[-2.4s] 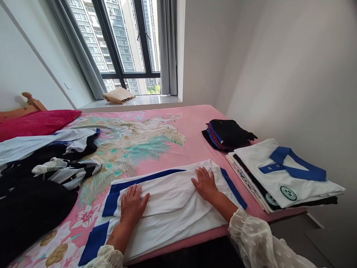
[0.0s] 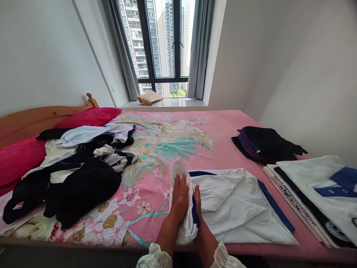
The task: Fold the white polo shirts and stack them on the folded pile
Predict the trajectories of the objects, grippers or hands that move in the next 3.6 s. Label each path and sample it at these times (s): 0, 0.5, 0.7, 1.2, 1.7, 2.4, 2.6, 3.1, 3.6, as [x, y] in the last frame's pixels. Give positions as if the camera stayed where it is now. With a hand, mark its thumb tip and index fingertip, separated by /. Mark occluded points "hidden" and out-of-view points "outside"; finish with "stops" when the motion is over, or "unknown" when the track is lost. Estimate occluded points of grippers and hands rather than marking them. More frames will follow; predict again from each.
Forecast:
white polo shirt with blue collar: [229, 207] [230, 207] [229, 206] [225, 198] [226, 203] [215, 199] [217, 199] [222, 205] [223, 206]
left hand: [185, 185]/[183, 176] [195, 196]/[194, 185] [199, 200]/[196, 185] [201, 205]/[198, 185] [203, 210]/[203, 191] [176, 216]/[171, 207] [177, 215]/[171, 205] [178, 213]/[174, 211] [178, 217]/[171, 200]
right hand: [189, 188]/[179, 176] [203, 185]/[193, 180] [198, 182]/[195, 174] [169, 176]/[171, 169] [174, 202]/[176, 189] [192, 207]/[192, 191] [195, 199]/[202, 184] [187, 198]/[189, 184] [197, 192]/[199, 181]

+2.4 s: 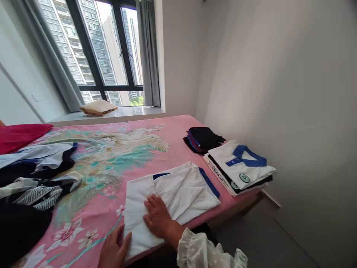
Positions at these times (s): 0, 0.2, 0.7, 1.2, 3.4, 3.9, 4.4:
white polo shirt with blue collar: [169, 199] [171, 199] [174, 202] [175, 203] [162, 210] [174, 205] [175, 202]
left hand: [131, 232]/[127, 225] [132, 231]/[127, 224] [132, 228]/[129, 228] [132, 232]/[125, 218] unknown
right hand: [146, 216]/[147, 201] [151, 206]/[157, 190] [141, 209]/[144, 195] [152, 200]/[155, 188] [109, 205]/[114, 196] [129, 189]/[127, 187] [132, 183]/[130, 181]

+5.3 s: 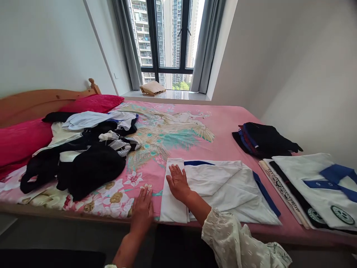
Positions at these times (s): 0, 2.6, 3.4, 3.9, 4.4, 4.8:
white polo shirt with blue collar: [219, 192] [249, 181] [251, 181] [251, 183] [253, 185] [239, 187]
left hand: [151, 202]/[154, 191] [257, 200]/[255, 181] [251, 205]/[256, 200] [254, 221]/[261, 210] [233, 203]/[238, 195] [233, 190]/[234, 179]
right hand: [168, 177]/[170, 168] [290, 199]/[266, 189] [270, 205]/[263, 197] [274, 205]/[266, 204] [276, 205]/[267, 200] [241, 195]/[242, 183]

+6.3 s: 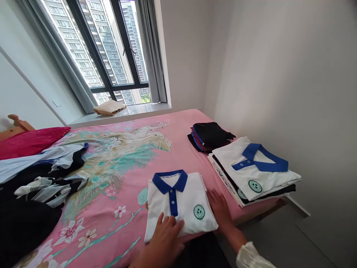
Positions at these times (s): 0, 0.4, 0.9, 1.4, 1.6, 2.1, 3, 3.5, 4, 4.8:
left hand: [181, 244]/[187, 222] [151, 228]/[150, 227] [148, 209]/[150, 208] [155, 194]/[153, 200] [155, 195]/[153, 200] [154, 193]/[150, 196] [164, 203]/[160, 190] [155, 186]/[153, 189] [150, 184]/[148, 185] [151, 213]/[150, 213]
right hand: [206, 200]/[203, 193] [209, 210]/[211, 214] [206, 194]/[206, 192] [199, 184]/[201, 188] [199, 184]/[203, 189] [199, 182]/[200, 184] [190, 193]/[190, 182] [197, 177]/[199, 179] [201, 175]/[201, 175] [196, 176]/[195, 175]

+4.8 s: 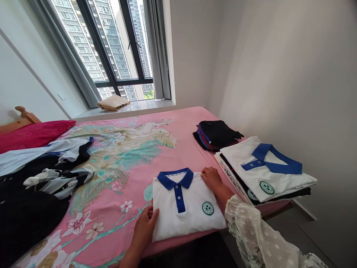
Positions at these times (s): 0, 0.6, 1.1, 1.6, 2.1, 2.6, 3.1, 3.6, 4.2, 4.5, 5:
white polo shirt with blue collar: [185, 204] [187, 203] [187, 203] [186, 202] [186, 201] [186, 201] [187, 204] [187, 209] [189, 242] [189, 239] [182, 200]
left hand: [158, 209]/[157, 209] [160, 215]/[159, 215] [162, 222]/[159, 224] [159, 181]/[158, 185] [173, 201]/[171, 187] [183, 215]/[179, 197] [156, 224]/[151, 214] unknown
right hand: [203, 174]/[202, 173] [207, 173]/[208, 171] [207, 176]/[208, 179] [207, 173]/[205, 174] [195, 190]/[197, 177] [191, 190]/[194, 176] [219, 207]/[223, 202] [216, 218]/[216, 219] [218, 241]/[212, 240] [218, 231]/[210, 232] [208, 216]/[205, 197]

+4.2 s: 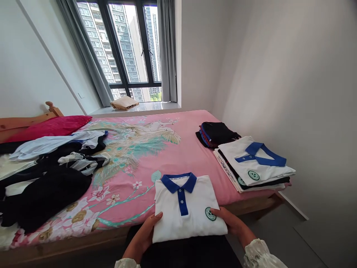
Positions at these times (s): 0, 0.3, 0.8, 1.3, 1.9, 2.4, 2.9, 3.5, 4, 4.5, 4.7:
white polo shirt with blue collar: [187, 208] [187, 206] [184, 174] [183, 183] [182, 183] [182, 183] [181, 184] [188, 186] [171, 177] [155, 194] [155, 194]
left hand: [163, 212]/[169, 212] [163, 203]/[167, 200] [163, 162]/[164, 157] [176, 190]/[175, 179] [170, 202]/[170, 191] [178, 175]/[178, 167] [184, 174]/[186, 169] [190, 157]/[196, 157] [150, 149]/[151, 151] unknown
right hand: [210, 209]/[205, 211] [210, 202]/[204, 205] [202, 185]/[201, 176] [192, 212]/[190, 214] [188, 179]/[188, 171] [195, 160]/[200, 158] [206, 187]/[210, 191] [208, 191]/[210, 193] [166, 201]/[167, 198] unknown

